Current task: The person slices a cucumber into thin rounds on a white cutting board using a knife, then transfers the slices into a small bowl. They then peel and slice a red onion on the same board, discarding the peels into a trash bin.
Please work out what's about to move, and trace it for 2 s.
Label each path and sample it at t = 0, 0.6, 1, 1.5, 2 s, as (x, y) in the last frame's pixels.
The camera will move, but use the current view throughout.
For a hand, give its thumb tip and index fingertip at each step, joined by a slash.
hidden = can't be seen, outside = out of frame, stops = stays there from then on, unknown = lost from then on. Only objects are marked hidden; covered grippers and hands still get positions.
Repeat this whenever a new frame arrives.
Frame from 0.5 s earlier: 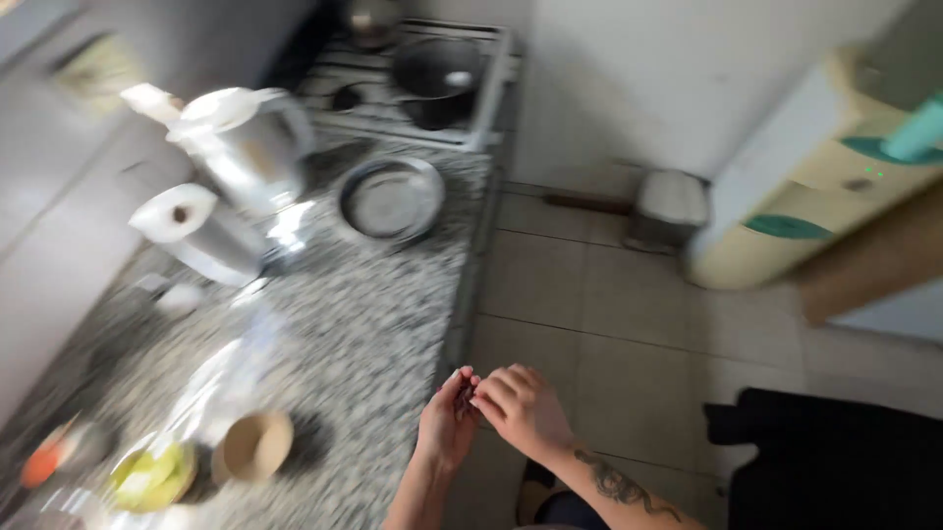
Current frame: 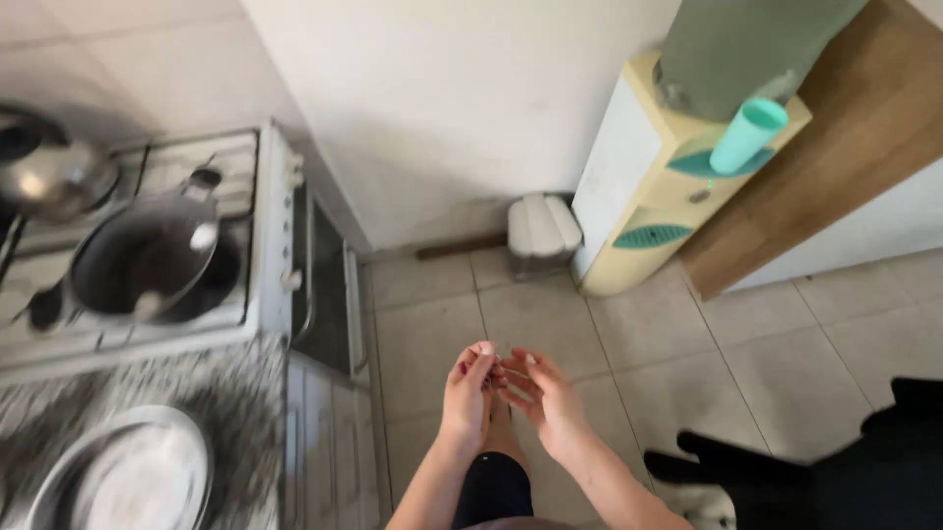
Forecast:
red onion peels: (494, 377) (511, 193) (520, 105) (569, 137) hidden
left hand: (490, 348)/(494, 350) (513, 98)/(521, 97) (517, 76)/(520, 76) (504, 86)/(515, 67) (457, 124)/(461, 115)
right hand: (527, 356)/(510, 353) (514, 115)/(499, 115) (520, 99)/(508, 102) (565, 122)/(557, 128) (563, 115)/(556, 122)

